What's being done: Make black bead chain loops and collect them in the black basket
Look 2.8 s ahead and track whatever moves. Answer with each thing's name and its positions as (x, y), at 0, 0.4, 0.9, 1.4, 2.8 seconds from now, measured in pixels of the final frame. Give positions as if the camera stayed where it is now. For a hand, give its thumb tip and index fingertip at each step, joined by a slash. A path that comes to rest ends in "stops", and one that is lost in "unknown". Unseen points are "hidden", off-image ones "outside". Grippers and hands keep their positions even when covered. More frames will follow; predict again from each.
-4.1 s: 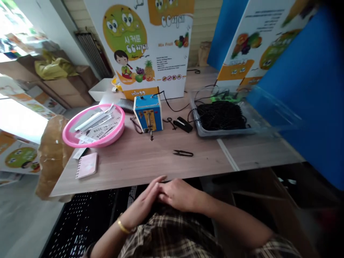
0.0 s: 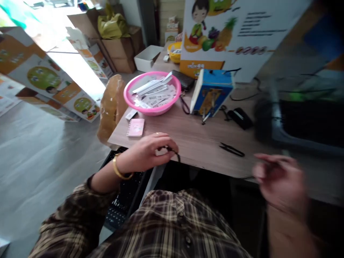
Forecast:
long black bead chain: (179, 158) (215, 143) (210, 140) outside (277, 190)
short black bead chain piece: hidden hidden (173, 152) (184, 146) hidden
left hand: (170, 150)/(172, 150) (205, 130)/(205, 129) (201, 120)/(203, 119) (203, 126)/(198, 126) (269, 190)/(255, 189)
right hand: (262, 156)/(259, 159) (214, 133)/(211, 137) (209, 120)/(209, 124) unknown

